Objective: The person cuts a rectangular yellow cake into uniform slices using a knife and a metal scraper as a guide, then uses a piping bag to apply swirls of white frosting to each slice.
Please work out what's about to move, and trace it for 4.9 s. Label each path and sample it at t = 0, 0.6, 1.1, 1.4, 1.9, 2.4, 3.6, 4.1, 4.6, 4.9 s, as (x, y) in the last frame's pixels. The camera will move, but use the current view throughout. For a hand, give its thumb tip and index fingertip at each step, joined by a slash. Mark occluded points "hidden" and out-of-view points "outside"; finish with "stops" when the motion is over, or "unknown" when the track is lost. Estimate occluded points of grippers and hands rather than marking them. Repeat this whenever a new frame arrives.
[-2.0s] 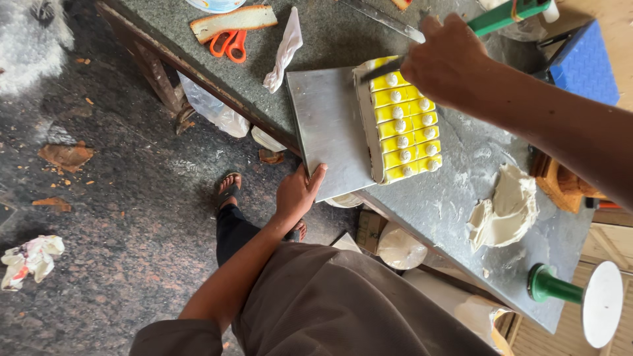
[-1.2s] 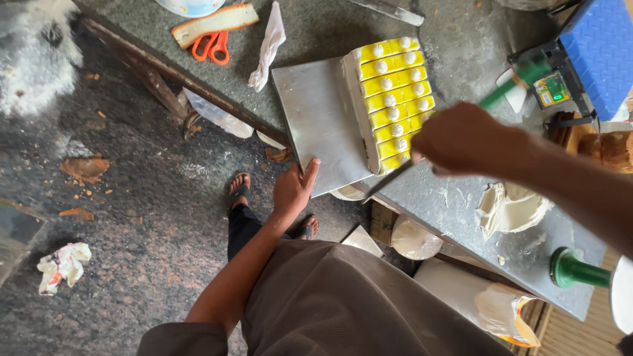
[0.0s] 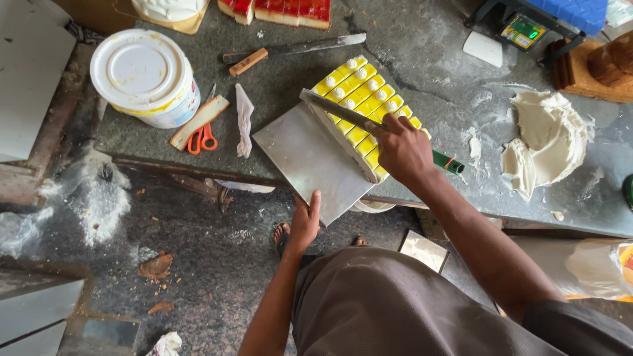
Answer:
long knife with green handle: (374, 128) (376, 192) (437, 210) (407, 150) (382, 199) (436, 188) (392, 127) (423, 127) (420, 132) (437, 154)
right hand: (379, 138)/(366, 123) (389, 207)/(382, 192) (434, 223)/(439, 210) (413, 175)/(412, 156) (397, 220)/(392, 205) (427, 209)/(431, 200) (392, 153)/(404, 147) (415, 158)/(402, 148) (416, 164)/(418, 151) (429, 193)/(424, 173)

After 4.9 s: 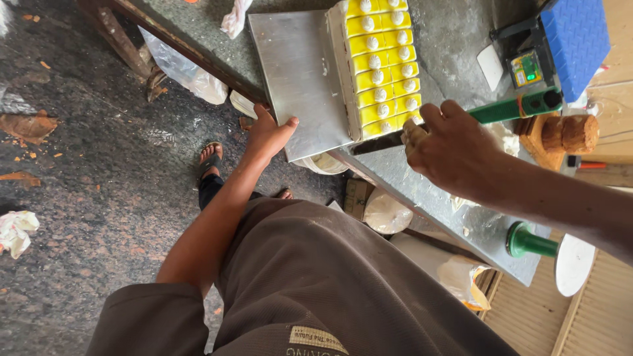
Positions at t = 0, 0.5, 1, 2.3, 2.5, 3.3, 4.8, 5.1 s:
long knife with green handle: (445, 127) (438, 97) (472, 100) (432, 200) (440, 210) (478, 220) (436, 165) (436, 165)
metal tray with sliced yellow cake: (336, 77) (335, 80) (327, 80) (300, 97) (284, 93) (255, 64) (311, 104) (310, 97)
left hand: (295, 120)/(265, 107) (294, 122)/(262, 111) (291, 121)/(262, 109) (266, 94)/(243, 83) (250, 92)/(208, 72) (231, 72)/(204, 65) (272, 85)/(227, 79) (266, 72)/(220, 66)
right hand: (418, 162)/(421, 142) (419, 129)/(427, 123) (482, 124)/(480, 105) (418, 213)/(436, 200) (429, 224)/(439, 209) (460, 226)/(463, 222) (403, 175)/(388, 172) (399, 162)/(377, 160)

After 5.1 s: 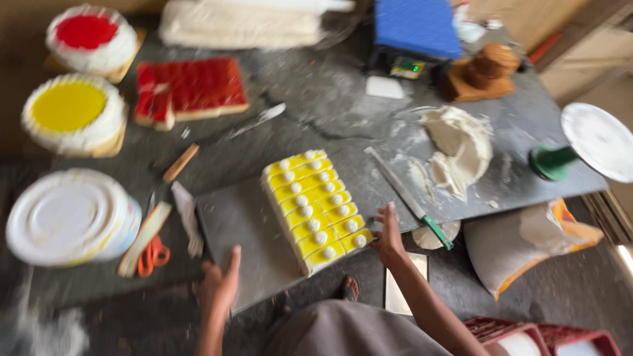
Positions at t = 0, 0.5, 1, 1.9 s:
metal tray with sliced yellow cake: (283, 225) (289, 209) (526, 188) (610, 161)
left hand: (236, 250)/(212, 266) (250, 216)/(228, 225) (468, 160)/(438, 160) (574, 129)/(535, 130)
right hand: (391, 205)/(378, 210) (416, 207)/(387, 214) outside/(608, 254) outside

